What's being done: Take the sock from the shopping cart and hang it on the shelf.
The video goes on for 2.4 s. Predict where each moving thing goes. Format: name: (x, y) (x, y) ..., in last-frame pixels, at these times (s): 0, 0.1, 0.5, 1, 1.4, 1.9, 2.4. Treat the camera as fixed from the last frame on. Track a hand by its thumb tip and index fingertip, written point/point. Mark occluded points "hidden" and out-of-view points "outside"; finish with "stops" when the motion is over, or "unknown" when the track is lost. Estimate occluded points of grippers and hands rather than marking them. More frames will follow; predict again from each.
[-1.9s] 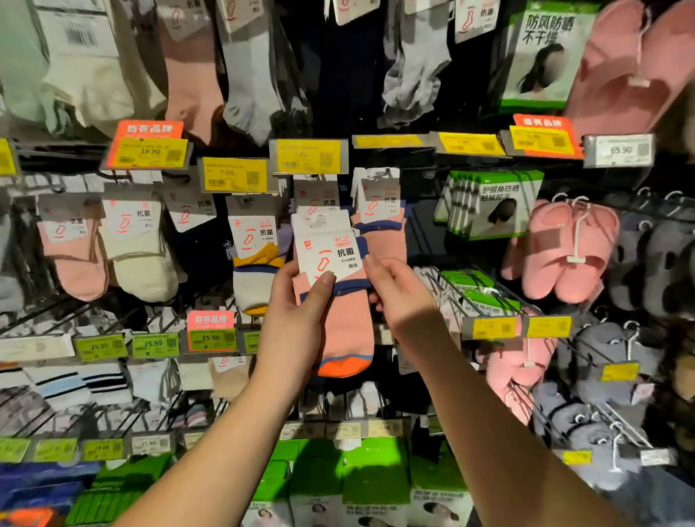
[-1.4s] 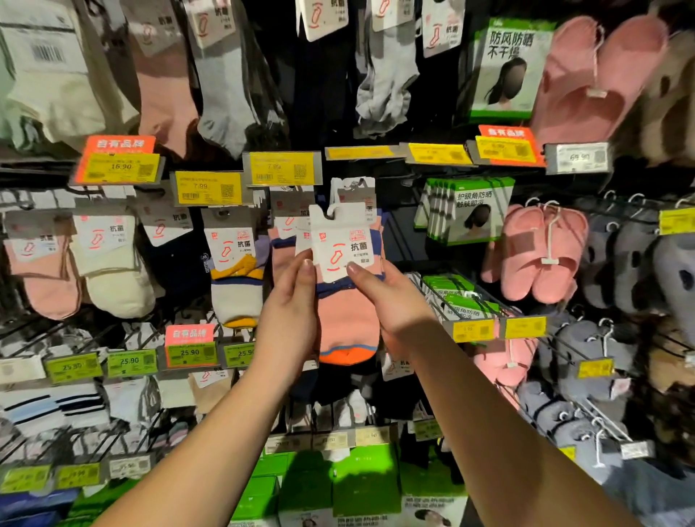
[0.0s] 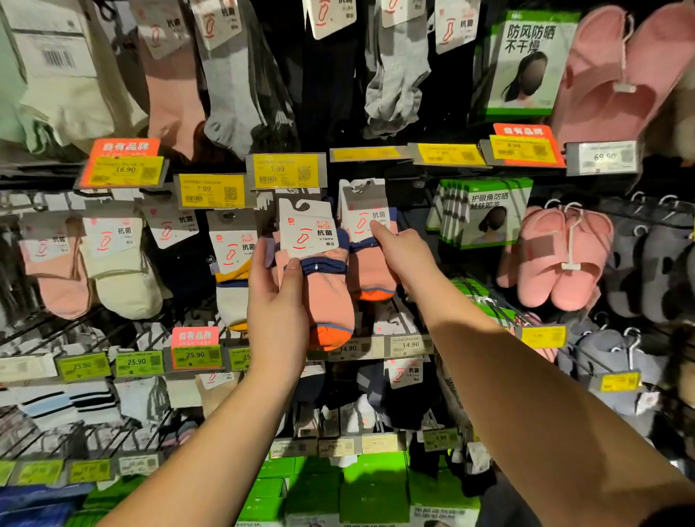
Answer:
pink socks with orange toe: (318, 274) (320, 272) (328, 274) (369, 264) (372, 250) (369, 247) (367, 243)
left hand: (292, 255)/(271, 231) (294, 257)/(275, 240) (304, 266)/(302, 259) (350, 256)/(342, 246) (357, 239)/(349, 235) (351, 242)/(344, 244) (354, 253)/(340, 253)
right hand: (375, 219)/(394, 236) (371, 219)/(396, 238) (385, 237)/(402, 249) (375, 241)/(369, 236) (379, 226)/(376, 233) (378, 224)/(392, 241) (381, 236)/(406, 245)

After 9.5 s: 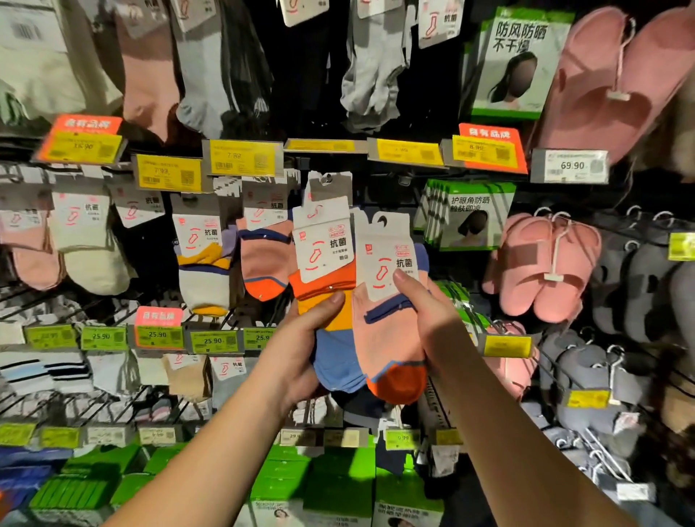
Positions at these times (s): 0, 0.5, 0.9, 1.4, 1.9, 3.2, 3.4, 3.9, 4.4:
pink socks with orange toe: (389, 309) (425, 267) (416, 243) (416, 244) (397, 234) (451, 223) (451, 223) (451, 223) hidden
orange, yellow and blue socks: (330, 304) (324, 301) (321, 309) (315, 287) (319, 274) (355, 291) (351, 290) (368, 292) (403, 272)
orange, yellow and blue socks: hidden (370, 300) (368, 304) (363, 284) (369, 276) hidden hidden (316, 262) (304, 276)
left hand: (350, 301)/(345, 281) (332, 309)/(321, 277) (333, 328)/(313, 289) (331, 301)/(307, 265) (334, 286)/(314, 254) (367, 297)/(333, 273) (370, 295)/(329, 269) (327, 261)/(313, 258) (280, 260)/(264, 254)
right hand: (396, 277)/(379, 271) (426, 238)/(416, 232) (404, 207)/(401, 210) (400, 210)/(394, 214) (390, 209)/(402, 221) (367, 270)/(395, 261) (365, 266)/(371, 257) (385, 268)/(376, 248) (415, 246)/(410, 237)

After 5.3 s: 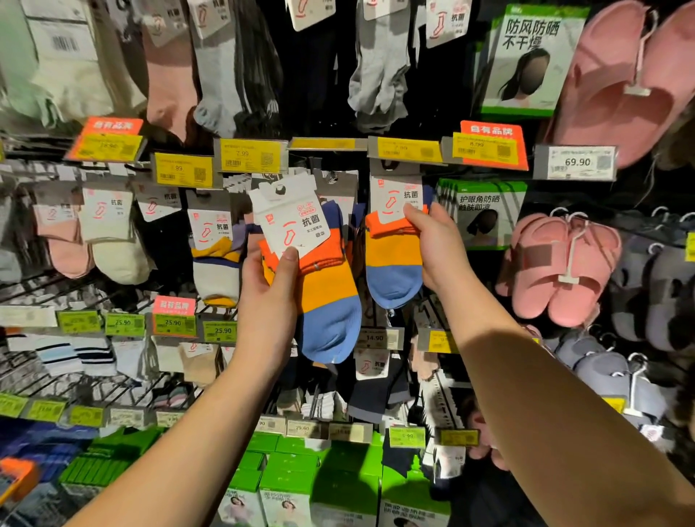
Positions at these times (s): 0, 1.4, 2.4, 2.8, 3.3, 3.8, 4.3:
orange, yellow and blue socks: (309, 266) (307, 273) (393, 252) (395, 233) (390, 233) (389, 228) (392, 222)
orange, yellow and blue socks: hidden hidden (295, 263) (300, 259) (302, 260) (304, 267) (331, 275)
orange, yellow and blue socks: hidden hidden (336, 276) (340, 272) (342, 274) (343, 279) (368, 287)
left hand: (287, 249)/(275, 243) (288, 254)/(278, 242) (289, 245)/(267, 236) (290, 246)/(275, 238) (290, 251)/(284, 244) (292, 255)/(285, 247) (323, 263)/(316, 256)
right hand: (404, 208)/(401, 203) (408, 224)/(420, 228) (407, 226)/(403, 222) (404, 193)/(404, 198) (397, 204)/(405, 218) (396, 213)/(424, 225) (368, 248)/(363, 256)

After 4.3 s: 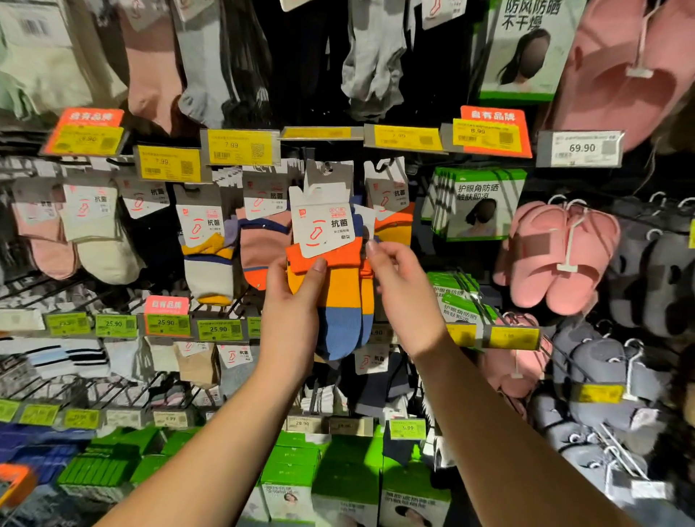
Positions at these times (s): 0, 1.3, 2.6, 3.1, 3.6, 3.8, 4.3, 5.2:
orange, yellow and blue socks: (329, 272) (391, 227) (389, 220) hidden hidden hidden hidden hidden
orange, yellow and blue socks: (367, 283) (315, 264) (337, 255) (375, 257) (394, 234) (393, 231) (386, 227) (393, 242)
left hand: (320, 260)/(313, 252) (285, 252)/(276, 246) (311, 243)/(303, 239) (348, 251)/(343, 245) (372, 220)/(368, 230) (373, 221)/(372, 228) (383, 257)/(376, 248) outside
right hand: (367, 242)/(362, 251) (398, 192)/(394, 196) (405, 219)/(423, 233) (384, 239)/(375, 239) (400, 212)/(394, 212) (400, 211)/(394, 216) (397, 208)/(409, 228) outside

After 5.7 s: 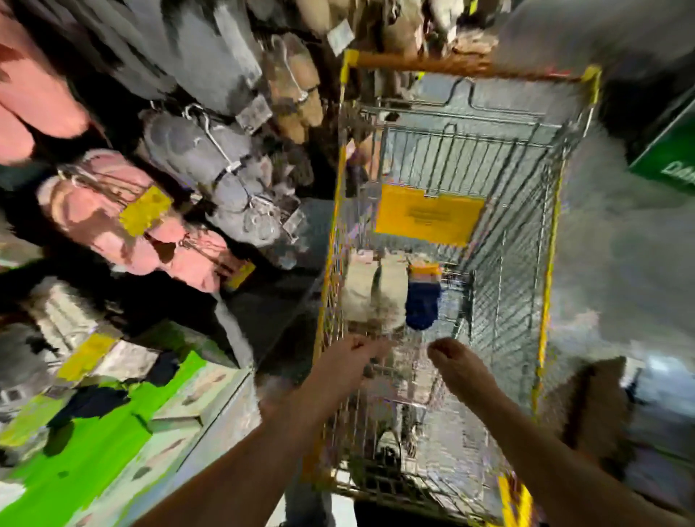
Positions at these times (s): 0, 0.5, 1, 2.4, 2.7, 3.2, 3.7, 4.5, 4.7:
bunch of purple and navy socks with yellow cuffs: (424, 293) (424, 293) (422, 290) (445, 304) (452, 266) (368, 170) outside hidden hidden
left hand: (380, 344)/(382, 359) (422, 300)/(415, 313) (420, 297)/(422, 305) (436, 306)/(434, 315) (444, 286)/(446, 283) (366, 217)/(373, 210) outside unknown
right hand: (429, 349)/(426, 355) (440, 303)/(442, 317) (425, 293)/(429, 300) (438, 328)/(437, 325) (450, 291)/(454, 285) (372, 228)/(395, 153) unknown

